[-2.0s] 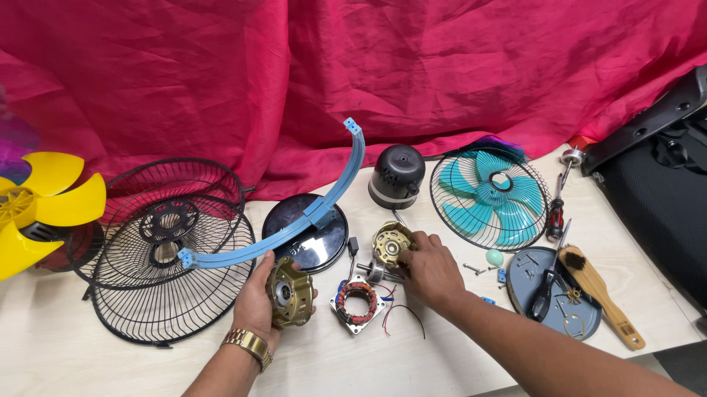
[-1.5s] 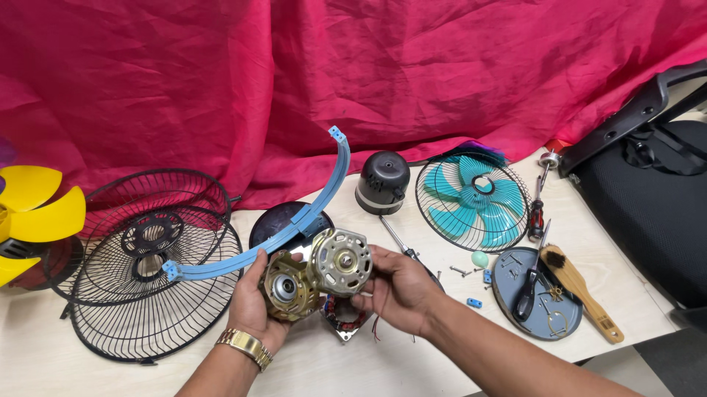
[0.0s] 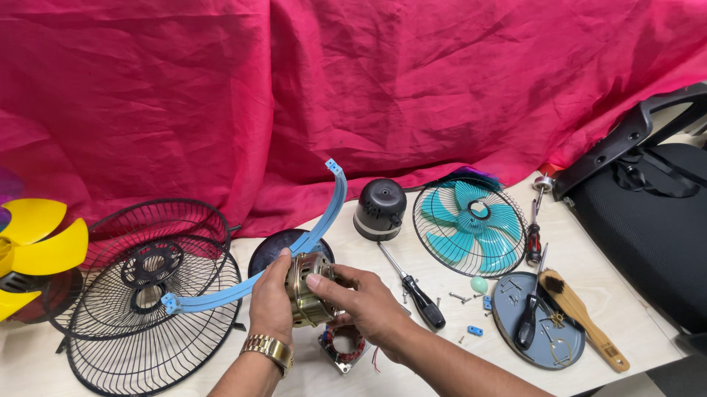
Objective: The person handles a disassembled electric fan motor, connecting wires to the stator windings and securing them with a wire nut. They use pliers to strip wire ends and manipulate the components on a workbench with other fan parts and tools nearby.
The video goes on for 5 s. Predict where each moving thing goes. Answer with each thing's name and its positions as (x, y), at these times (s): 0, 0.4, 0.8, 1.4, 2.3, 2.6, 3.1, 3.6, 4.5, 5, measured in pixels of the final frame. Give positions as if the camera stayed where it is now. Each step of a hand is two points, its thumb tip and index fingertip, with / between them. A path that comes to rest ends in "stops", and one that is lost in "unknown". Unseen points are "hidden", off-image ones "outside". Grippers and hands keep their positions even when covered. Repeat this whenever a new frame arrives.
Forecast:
deep brass motor end cover: (298, 290) (294, 293) (295, 296) (289, 304) (294, 305) (298, 310) (273, 338) (277, 347) (251, 360) (251, 360)
perforated brass motor end cover: (317, 287) (314, 291) (316, 294) (313, 301) (316, 302) (319, 307) (379, 290) (362, 287) (376, 282) (376, 282)
copper-wound stator with wires and capacitor: (344, 344) (344, 344) (344, 344) (344, 344) (344, 344) (344, 344) (344, 344) (344, 344) (373, 316) (401, 310)
left hand: (281, 252)/(302, 255) (282, 249)/(309, 259) (286, 250)/(314, 264) (280, 259)/(313, 271) (290, 260)/(319, 274) (295, 262)/(315, 267) (297, 350)/(269, 318) (289, 356)/(281, 312) (361, 348)/(346, 297) (374, 315)/(337, 299)
right hand: (314, 278)/(310, 283) (316, 283)/(320, 263) (319, 295)/(324, 263) (312, 308)/(319, 267) (314, 305)/(320, 269) (321, 301)/(324, 277) (383, 318)/(379, 267) (366, 305)/(361, 277) (524, 289)/(538, 266) (479, 313)/(473, 296)

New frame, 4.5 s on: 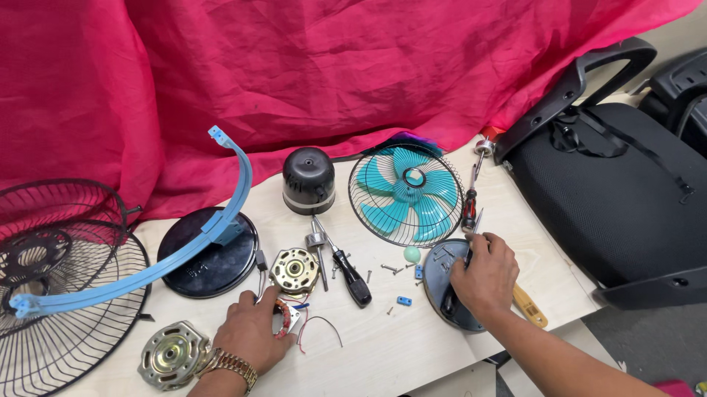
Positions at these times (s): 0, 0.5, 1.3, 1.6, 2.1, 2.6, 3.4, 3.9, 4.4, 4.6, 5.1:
copper-wound stator with wires and capacitor: (281, 319) (307, 310) (442, 361) (407, 365) (279, 365) (185, 363) outside outside (157, 382) (149, 377) (138, 353)
left hand: (292, 342)/(276, 289) (301, 307)/(263, 293) (316, 289)/(361, 305) (297, 290)/(345, 302) (238, 281)/(288, 284) (255, 314)/(259, 279) (254, 321)/(246, 282) (267, 336)/(234, 288) (220, 317)/(248, 289) (225, 309)/(249, 299) (231, 302)/(238, 285)
right hand: (459, 261)/(472, 236) (410, 292)/(405, 275) (362, 310)/(345, 287) (340, 315)/(325, 294) (294, 298)/(291, 272) (271, 298)/(275, 271) (263, 302)/(266, 279) (267, 313)/(257, 292) (273, 286)/(266, 266) (275, 279)/(267, 254) (248, 300)/(253, 299)

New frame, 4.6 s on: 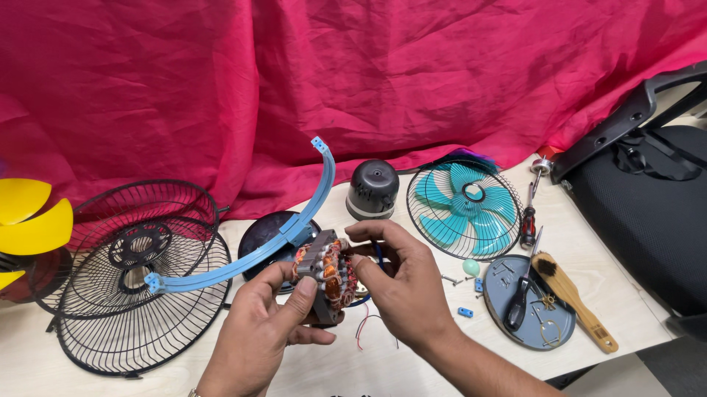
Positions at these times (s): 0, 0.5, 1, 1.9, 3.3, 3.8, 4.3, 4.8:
copper-wound stator with wires and capacitor: (326, 278) (314, 269) (327, 267) (319, 262) (323, 260) (328, 265) (317, 295) (329, 275)
left hand: (310, 278)/(324, 275) (314, 274)/(315, 263) (313, 281)/(315, 258) (305, 270)/(309, 264) (320, 277)/(319, 266) (315, 276)/(321, 283) (304, 278)/(308, 299) (326, 279)/(317, 290)
right hand: (352, 258)/(346, 238) (332, 271)/(331, 274) (346, 264)/(341, 265) (332, 274)/(332, 281) (341, 256)/(329, 256) (343, 251)/(326, 265) (330, 275)/(326, 293) (345, 254)/(332, 269)

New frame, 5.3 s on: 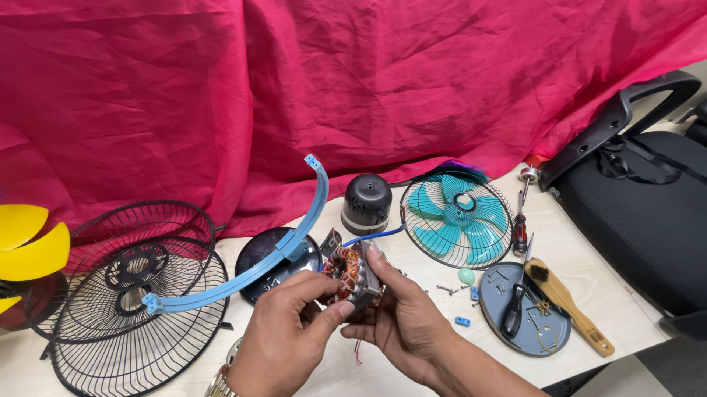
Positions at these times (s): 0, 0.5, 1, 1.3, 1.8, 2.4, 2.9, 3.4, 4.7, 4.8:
copper-wound stator with wires and capacitor: (353, 277) (347, 268) (341, 284) (337, 295) (345, 277) (343, 289) (342, 298) (343, 296) (348, 281) (348, 279)
left hand: (348, 308)/(340, 292) (330, 269)/(308, 268) (352, 294)/(335, 256) (349, 301)/(340, 274) (361, 289)/(343, 247) (359, 290)/(340, 262) (324, 277)/(329, 260) (321, 288)/(325, 259) (331, 277)/(326, 255) (335, 272)/(328, 256)
right hand: (378, 247)/(340, 271) (376, 235)/(335, 243) (363, 249)/(333, 267) (357, 258)/(333, 276) (365, 236)/(328, 267) (362, 248)/(330, 277) (343, 258)/(329, 275) (340, 256)/(330, 278) (350, 236)/(330, 271) (354, 229)/(334, 270)

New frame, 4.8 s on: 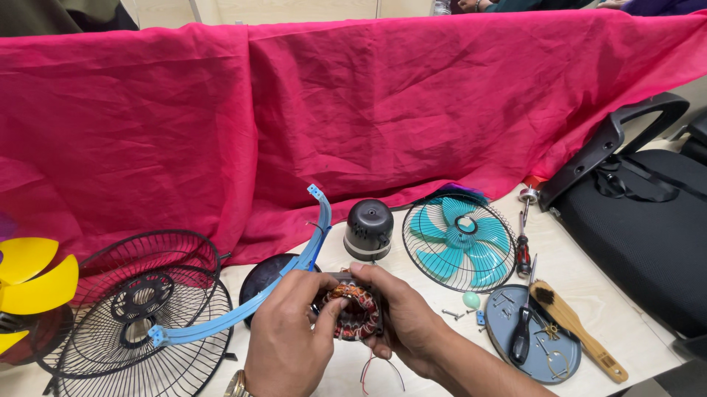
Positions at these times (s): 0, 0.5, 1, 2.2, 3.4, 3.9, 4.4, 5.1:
copper-wound stator with wires and capacitor: (351, 310) (348, 299) (341, 318) (326, 313) (326, 330) (316, 310) (314, 318) (302, 322)
left hand: (339, 303)/(332, 287) (325, 307)/(321, 288) (324, 321)/(327, 293) (299, 306)/(298, 285) (315, 313)/(323, 286) (307, 327)/(313, 310) (315, 319)/(310, 300) (301, 311)/(298, 299)
right hand: (356, 260)/(338, 301) (358, 280)/(348, 286) (352, 276)/(325, 300) (350, 288)/(329, 312) (342, 295)/(324, 324) (336, 289)/(332, 324) (329, 297)/(327, 328) (318, 302)/(307, 320)

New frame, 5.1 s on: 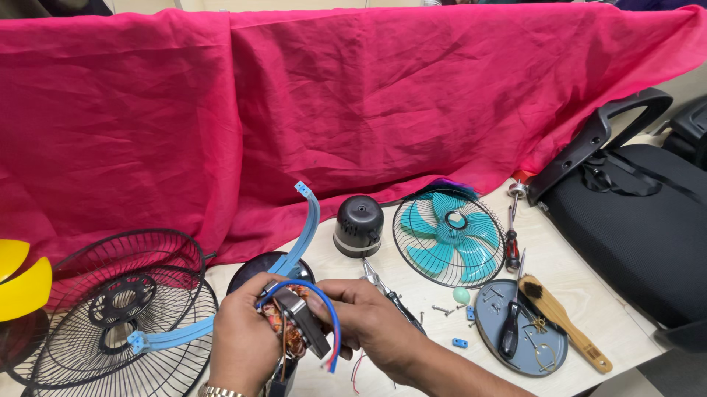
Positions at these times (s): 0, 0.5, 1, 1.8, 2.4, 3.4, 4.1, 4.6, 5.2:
copper-wound stator with wires and capacitor: (297, 322) (310, 319) (309, 309) (327, 327) (320, 337) (332, 314) (343, 317) (346, 353) (331, 379)
left hand: (296, 310)/(293, 297) (304, 305)/(304, 289) (304, 290)/(310, 279) (326, 312)/(314, 296) (303, 332)/(307, 307) (319, 296)/(324, 297) (263, 321)/(271, 321) (276, 344)/(275, 334) (318, 352)/(306, 349)
right hand: (315, 303)/(304, 321) (334, 291)/(338, 322) (331, 282)/(325, 307) (331, 282)/(335, 318) (333, 293)/(333, 332) (366, 269)/(344, 304) (373, 299)/(353, 313) (373, 337)/(346, 345) (365, 325)/(361, 323)

